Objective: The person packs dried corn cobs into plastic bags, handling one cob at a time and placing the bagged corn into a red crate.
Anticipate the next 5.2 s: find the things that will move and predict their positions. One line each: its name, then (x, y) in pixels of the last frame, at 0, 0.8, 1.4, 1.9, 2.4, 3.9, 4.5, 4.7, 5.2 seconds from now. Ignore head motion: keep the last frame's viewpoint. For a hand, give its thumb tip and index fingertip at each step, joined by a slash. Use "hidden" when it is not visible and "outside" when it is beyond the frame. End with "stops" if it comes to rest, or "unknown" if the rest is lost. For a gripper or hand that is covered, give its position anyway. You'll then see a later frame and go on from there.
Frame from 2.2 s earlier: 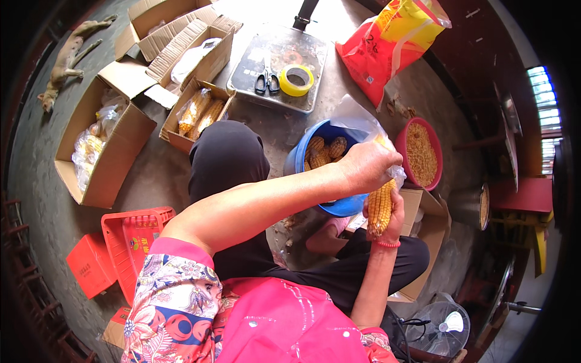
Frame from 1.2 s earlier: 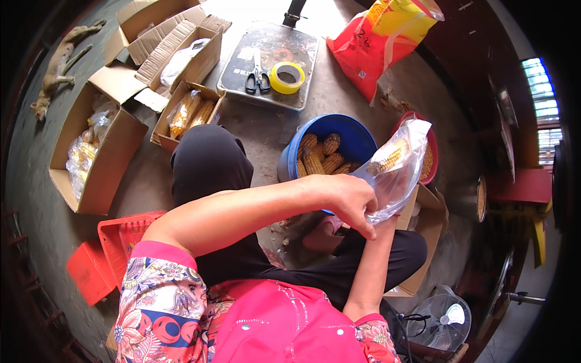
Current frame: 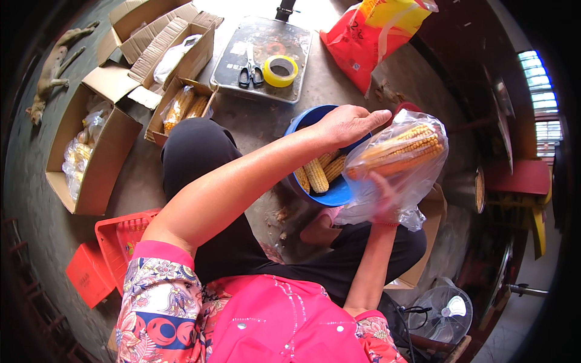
yellow corn cob: (396, 152) (387, 155) (360, 181) (376, 176) (390, 172) (377, 152) (309, 157) (304, 159) (317, 164)
clear plastic bag: (395, 168) (370, 177) (351, 186) (357, 196) (389, 182) (377, 172) (356, 170) (359, 173) (357, 164)
left hand: (389, 116)/(373, 128) (362, 156)/(372, 133) (386, 164)/(400, 150) (388, 169)/(400, 162) (348, 196)/(345, 160) (363, 215)/(363, 207) (376, 145)/(368, 160) (370, 131)/(365, 151) (365, 119)/(362, 136)
right hand: (373, 181)/(388, 161) (361, 186)/(375, 168) (348, 196)/(366, 165) (351, 188)/(366, 166) (385, 188)/(390, 177) (362, 176)/(358, 165) (355, 170)/(347, 163) (348, 182)/(343, 184) (359, 216)/(360, 201)

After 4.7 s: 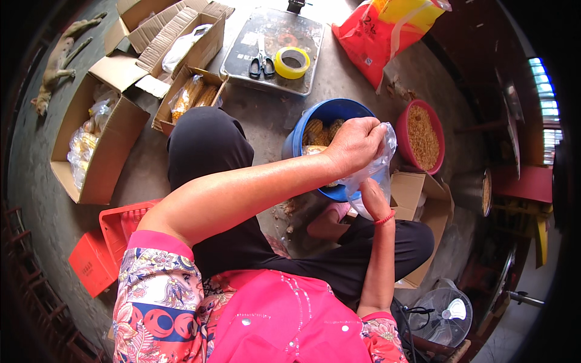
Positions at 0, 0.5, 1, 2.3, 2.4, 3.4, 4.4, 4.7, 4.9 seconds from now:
yellow corn cob: (315, 152) (328, 157) (340, 163) (321, 145) (322, 145) hidden (365, 203) (359, 139) (317, 35)
clear plastic bag: (370, 168) (369, 159) (366, 156) (349, 163) (351, 164) (366, 148) (398, 194) (405, 115) outside
left hand: (384, 126)/(378, 146) (379, 113)/(375, 130) (388, 111)/(384, 106) (361, 163)/(367, 149) (365, 161)/(370, 147) (409, 162)/(406, 158) (409, 194)/(412, 183) (401, 107)/(409, 104) outside
right hand: (358, 177)/(353, 179) (368, 212)/(369, 197) (406, 169)/(406, 170) (398, 193)/(395, 157) (401, 189)/(400, 154) (408, 164)/(412, 155) (458, 203)/(450, 194) (445, 150)/(454, 130) (444, 155)/(444, 143)

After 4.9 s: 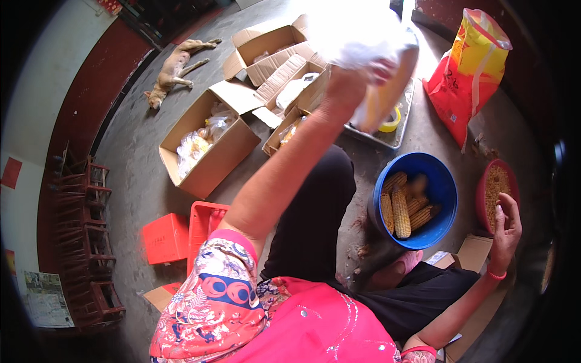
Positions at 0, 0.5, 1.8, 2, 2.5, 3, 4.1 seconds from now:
yellow corn cob: (386, 95) (216, 224) (234, 223) hidden hidden hidden hidden
clear plastic bag: (372, 59) (190, 217) (228, 219) (228, 219) hidden hidden hidden
red plastic crate: (209, 231) (209, 231) (227, 248) (225, 247) (230, 223) (231, 216) (233, 212)
left hand: (373, 59)/(385, 59) (186, 208)/(193, 204) (223, 206)/(233, 211) (233, 204)/(238, 208) (256, 200)/(256, 198) (253, 201)/(255, 198) (246, 201)/(248, 195)
right hand: (501, 208)/(502, 195) (470, 216)/(470, 205) (453, 230)/(455, 220) (451, 230)/(453, 219) (453, 227)/(455, 217) (478, 228)/(481, 218) (422, 317)/(421, 318)

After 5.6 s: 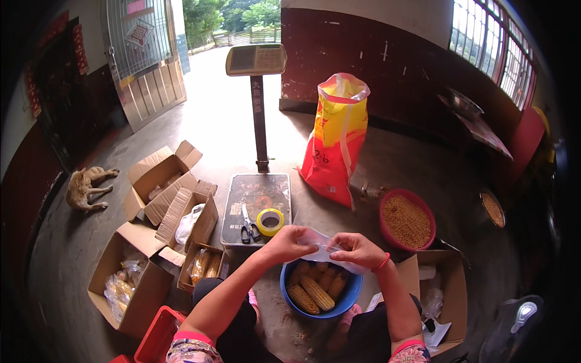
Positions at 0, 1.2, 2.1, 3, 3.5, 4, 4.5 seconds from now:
clear plastic bag: (325, 248) (298, 267) (305, 267) (316, 266) (315, 263) (313, 262) (313, 270)
left hand: (314, 247)/(315, 242) (303, 223)/(298, 232) (304, 240)/(315, 241) (321, 246)/(320, 240) (323, 250)/(321, 250) (321, 247)/(318, 249) (327, 254)/(326, 256)
right hand: (332, 253)/(331, 254) (337, 272)/(328, 233) (321, 279)/(307, 258) (325, 257)/(328, 260) (326, 258)/(328, 261) (328, 259)/(327, 258) (323, 261)/(332, 265)

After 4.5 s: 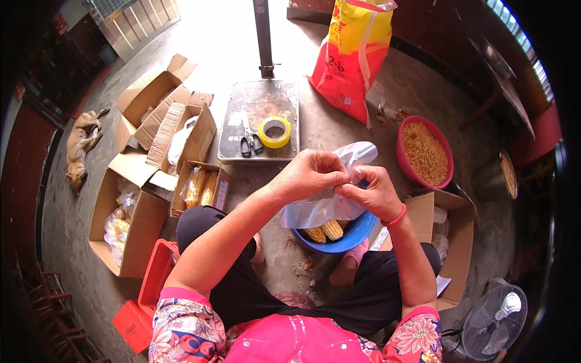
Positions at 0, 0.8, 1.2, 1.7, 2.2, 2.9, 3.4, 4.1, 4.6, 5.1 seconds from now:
clear plastic bag: (327, 195) (351, 152) (348, 162) (340, 155) (338, 149) (331, 174) (344, 172) (345, 167) (339, 169) (334, 166)
left hand: (347, 177)/(344, 179) (314, 123)/(315, 127) (336, 159)/(330, 149) (306, 123)/(315, 123) (292, 114)/(304, 117) (333, 146)/(333, 152) (295, 143)/(301, 135) (309, 144)/(305, 138) (329, 138)/(334, 142) (317, 129)/(323, 145)
right hand: (341, 186)/(351, 191) (392, 154)/(397, 161) (379, 158)/(380, 153) (369, 175)/(370, 167) (382, 153)/(373, 166) (342, 185)/(355, 141) (391, 165)/(384, 156) (389, 169)/(385, 145) (340, 201)/(338, 166) (340, 200)/(348, 178)

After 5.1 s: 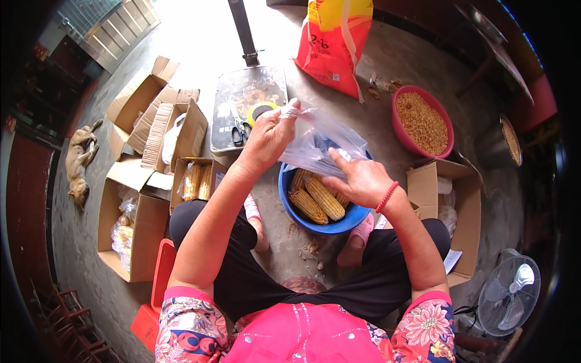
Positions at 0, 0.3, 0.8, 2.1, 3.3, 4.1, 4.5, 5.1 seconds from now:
clear plastic bag: (322, 142) (342, 137) (336, 137) (295, 144) (336, 131) (359, 137) (382, 149) (392, 151)
yellow corn cob: (324, 198) (324, 198) (324, 198) (336, 196) hidden (322, 114) (359, 141) (363, 122)
left hand: (297, 105)/(307, 122) (314, 138)/(310, 125) (289, 121)/(295, 108) (272, 92)/(267, 86) (337, 137)/(339, 129) (298, 89)/(291, 61) (309, 74)/(330, 96) (338, 130)/(340, 136)
right hand: (333, 177)/(341, 154) (357, 163)/(361, 125) (359, 168)/(356, 127) (335, 175)/(341, 170) (325, 138)/(335, 118) (348, 112)/(347, 99) (376, 121)/(368, 108) (404, 126)/(384, 108)

